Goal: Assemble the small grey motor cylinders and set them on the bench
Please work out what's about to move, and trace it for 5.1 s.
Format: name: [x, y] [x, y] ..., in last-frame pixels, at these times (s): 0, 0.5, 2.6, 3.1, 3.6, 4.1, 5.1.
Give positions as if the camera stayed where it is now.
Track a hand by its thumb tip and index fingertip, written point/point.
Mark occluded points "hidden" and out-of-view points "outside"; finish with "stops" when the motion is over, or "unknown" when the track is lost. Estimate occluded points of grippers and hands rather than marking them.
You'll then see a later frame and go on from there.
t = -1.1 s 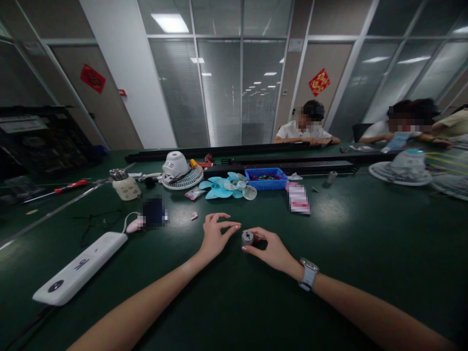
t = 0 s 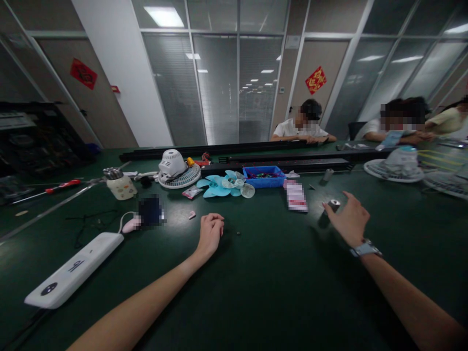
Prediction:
small grey motor cylinder: [331, 208] [331, 208] hidden [244, 233] [242, 234] [263, 218] [325, 207]
left hand: [171, 221]/[173, 235] [172, 214]/[175, 228] [177, 216]/[178, 231] [195, 232]/[197, 227] [186, 220]/[187, 218] [185, 224]/[188, 220] [176, 219]/[181, 217]
right hand: [278, 202]/[296, 191] [190, 235]/[189, 230] unknown

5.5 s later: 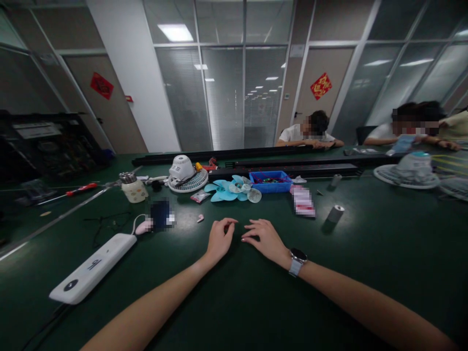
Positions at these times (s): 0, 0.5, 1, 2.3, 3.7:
small grey motor cylinder: [336, 214] [336, 214] [336, 214] [343, 212] [271, 274]
left hand: [184, 223]/[189, 222] [184, 223]/[189, 222] [174, 229]/[178, 228] [176, 238]/[179, 236] [207, 253]/[208, 250]
right hand: [197, 239]/[195, 236] [294, 207]/[292, 206] [295, 204]/[292, 203] [285, 209]/[292, 205] [203, 272]/[202, 253]

